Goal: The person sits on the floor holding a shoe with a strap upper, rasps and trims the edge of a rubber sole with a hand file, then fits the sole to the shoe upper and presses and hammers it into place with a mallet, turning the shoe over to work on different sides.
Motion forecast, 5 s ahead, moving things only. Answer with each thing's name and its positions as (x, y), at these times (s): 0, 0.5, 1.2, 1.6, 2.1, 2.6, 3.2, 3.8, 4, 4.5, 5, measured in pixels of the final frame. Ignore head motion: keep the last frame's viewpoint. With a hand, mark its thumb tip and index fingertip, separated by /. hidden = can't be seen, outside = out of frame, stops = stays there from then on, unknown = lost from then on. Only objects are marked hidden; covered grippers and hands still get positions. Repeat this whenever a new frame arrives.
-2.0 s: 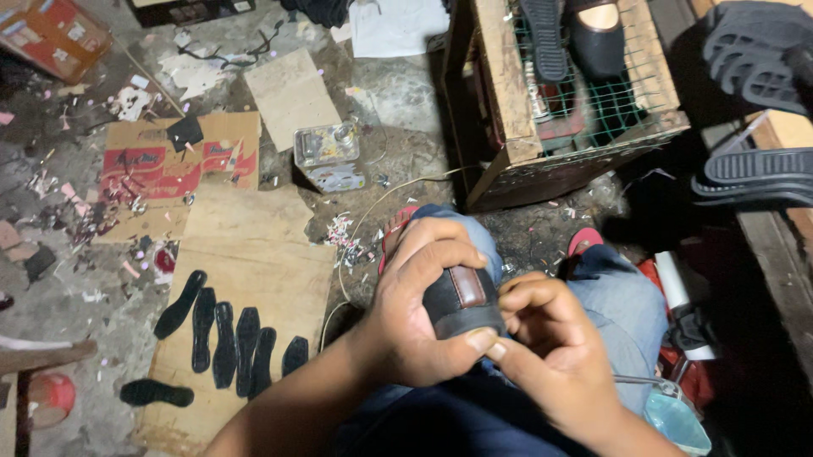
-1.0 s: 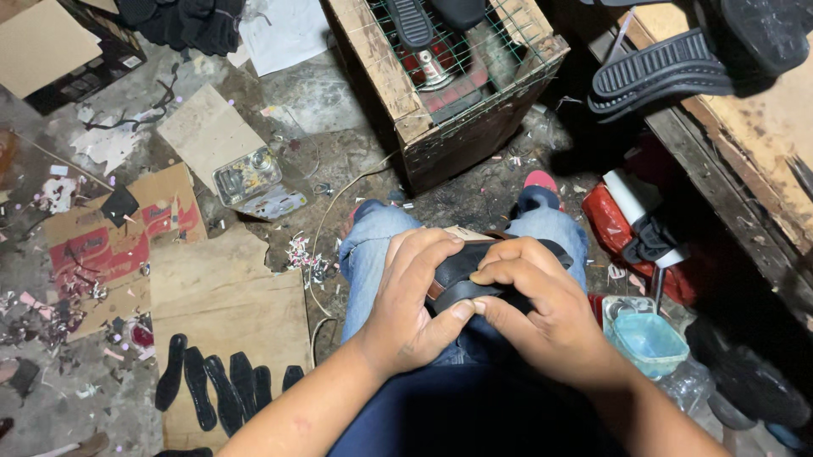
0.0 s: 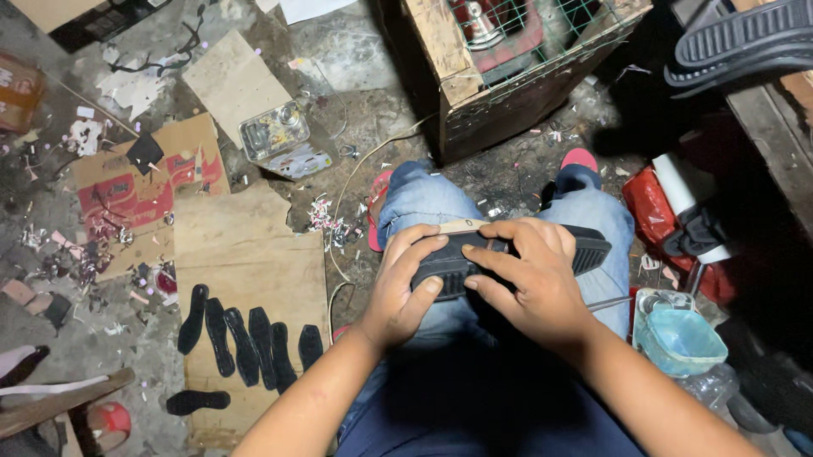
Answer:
left hand: (439, 282)/(441, 240) (441, 272)/(440, 237) (438, 259)/(438, 230) (440, 251)/(441, 226) (438, 254)/(438, 226) (437, 256)/(435, 227) (447, 263)/(435, 227) (464, 269)/(467, 229) (499, 267)/(492, 221) (507, 256)/(499, 228) (503, 259)/(493, 231)
right hand: (472, 285)/(471, 253) (462, 280)/(473, 257) (487, 268)/(497, 228) (495, 260)/(507, 238) (497, 251)/(508, 241) (492, 250)/(503, 231) (471, 256)/(484, 227) (532, 261)/(541, 234) (533, 258)/(543, 242) (529, 257)/(542, 242) (532, 262)/(543, 245)

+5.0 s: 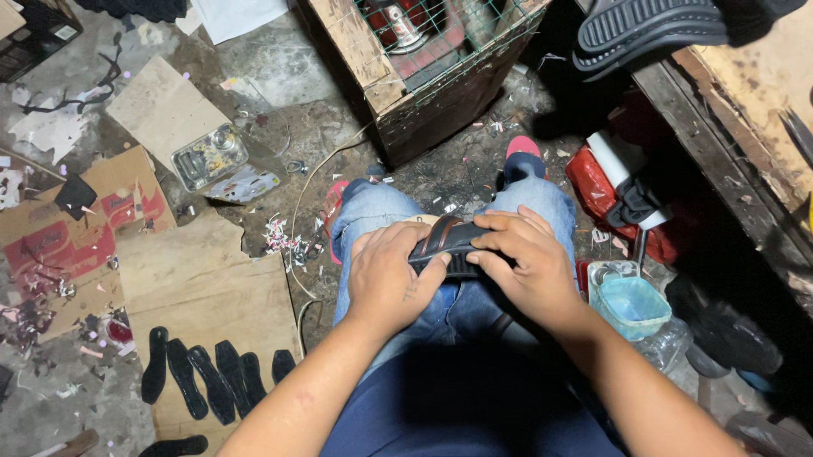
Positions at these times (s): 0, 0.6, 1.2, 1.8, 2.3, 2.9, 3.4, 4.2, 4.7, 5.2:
black shoe with brown straps and ribbed sole: (450, 246) (452, 248) (457, 246) (461, 254) (433, 260) (442, 263) (439, 264) stops
left hand: (442, 260)/(429, 234) (449, 267)/(428, 238) (450, 266)/(429, 238) (456, 274)/(470, 214) (341, 240)/(350, 219) (441, 285)/(433, 264) (446, 278)/(434, 264) (468, 283)/(453, 242) (471, 279)/(453, 256) (469, 276)/(456, 248)
right hand: (472, 259)/(478, 241) (484, 262)/(500, 232) (494, 257)/(510, 240) (495, 265)/(529, 222) (513, 288)/(507, 232) (466, 287)/(471, 259) (460, 276)/(471, 264) (492, 288)/(502, 265) (491, 285)/(503, 249) (490, 282)/(494, 254)

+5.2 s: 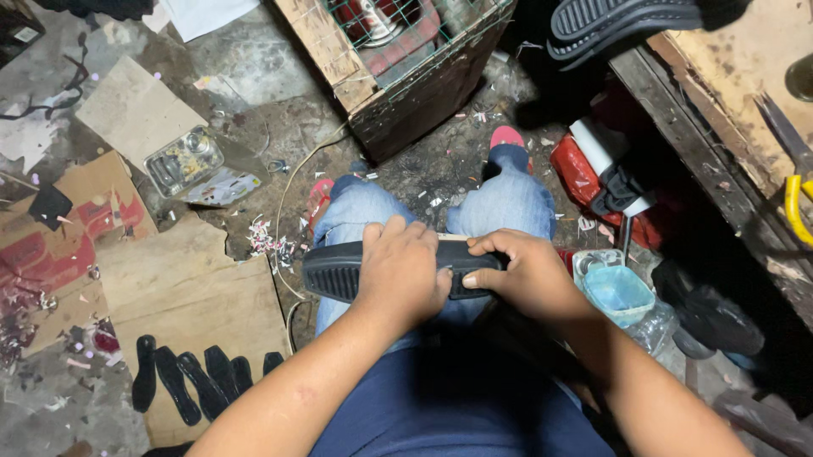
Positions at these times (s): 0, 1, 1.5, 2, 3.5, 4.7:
black shoe with brown straps and ribbed sole: (413, 267) (398, 271) (399, 267) (390, 270) (381, 277) (383, 291)
left hand: (446, 277)/(433, 249) (391, 277)/(379, 264) (395, 275)/(383, 253) (380, 274)/(370, 249) (351, 290)/(341, 264) (379, 320)/(362, 274)
right hand: (469, 282)/(473, 253) (414, 278)/(420, 266) (415, 272)/(429, 244) (401, 283)/(401, 241) (380, 294)/(373, 251) (402, 309)/(401, 280)

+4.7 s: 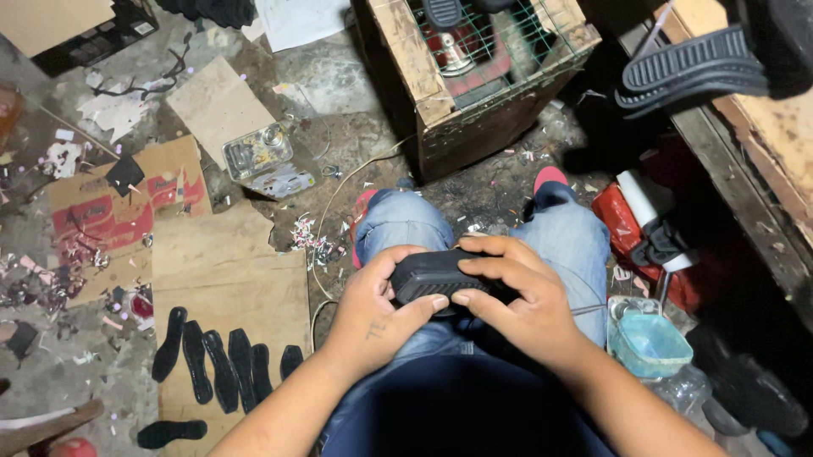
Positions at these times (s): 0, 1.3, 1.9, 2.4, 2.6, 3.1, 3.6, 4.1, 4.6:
black shoe with brown straps and ribbed sole: (447, 279) (417, 292) (393, 320) (391, 322) (368, 305) (350, 308) (320, 302) (300, 298) (424, 276)
left hand: (440, 305)/(429, 262) (431, 320)/(424, 258) (407, 337)/(397, 289) (403, 335)/(388, 297) (377, 313)/(359, 271) (349, 316)/(340, 279) (314, 306)/(308, 264) (285, 283)/(285, 258) (430, 317)/(407, 240)
right hand: (463, 298)/(467, 271) (451, 314)/(460, 280) (432, 336)/(442, 315) (426, 345)/(437, 320) (400, 326)/(407, 299) (379, 327)/(395, 295) (350, 321)/(359, 300) (331, 335)/(327, 272) (464, 291)/(469, 232)

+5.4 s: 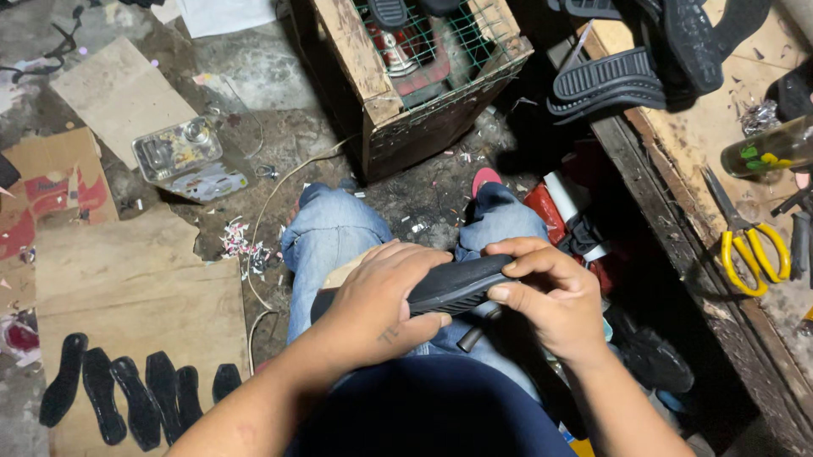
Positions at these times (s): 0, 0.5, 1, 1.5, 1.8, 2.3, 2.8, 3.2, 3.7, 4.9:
black shoe with brown straps and ribbed sole: (426, 286) (428, 290) (426, 298) (441, 283) (444, 284) (439, 282) (421, 277) (412, 275) (409, 270) (407, 250)
left hand: (444, 323)/(447, 262) (454, 323)/(460, 264) (460, 325)/(466, 270) (442, 318)/(453, 258) (445, 317)/(454, 260) (438, 315)/(436, 250) (396, 308)/(372, 259) (396, 310)/(372, 260) (393, 305)/(370, 259) (399, 253)/(387, 232)
right hand: (498, 295)/(509, 277) (480, 319)/(478, 260) (487, 322)/(484, 284) (494, 308)/(485, 263) (489, 302)/(483, 266) (472, 299)/(473, 259) (442, 290)/(446, 248) (439, 294)/(441, 249) (433, 290)/(437, 249) (419, 260)/(426, 218)

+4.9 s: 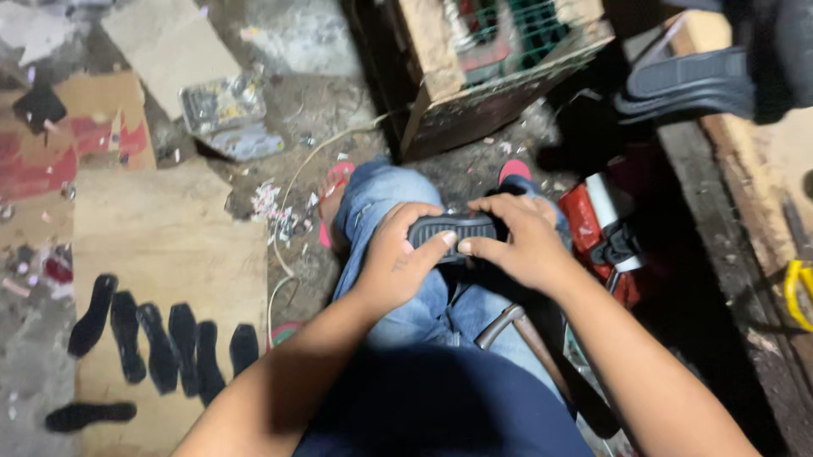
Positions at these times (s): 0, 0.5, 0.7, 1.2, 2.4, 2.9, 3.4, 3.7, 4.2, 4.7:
black shoe with brown straps and ribbed sole: (455, 236) (486, 229) (486, 231) (486, 236) (489, 241) (497, 239) (497, 236) (484, 235) (487, 247) (489, 252)
wooden-handled hammer: (533, 345) (547, 350) (617, 323) (736, 294) (577, 273) (705, 291) (560, 294) (625, 269) (729, 398) (668, 325)
left hand: (449, 238)/(438, 215) (438, 204)/(431, 195) (436, 211)/(429, 200) (434, 216)/(425, 197) (455, 272)/(457, 220) (458, 270)/(452, 218) (458, 267)/(454, 211) (422, 217)/(427, 200) (408, 219)/(399, 192) (447, 274)/(441, 211)
right hand: (466, 248)/(477, 205) (544, 383)/(557, 369) (596, 375)/(616, 341) (646, 309)/(613, 304) (571, 309)/(579, 299) (661, 329)/(655, 320) (573, 331)/(586, 322) (616, 342)/(612, 320) (520, 326)/(529, 316) (637, 301)/(636, 290)

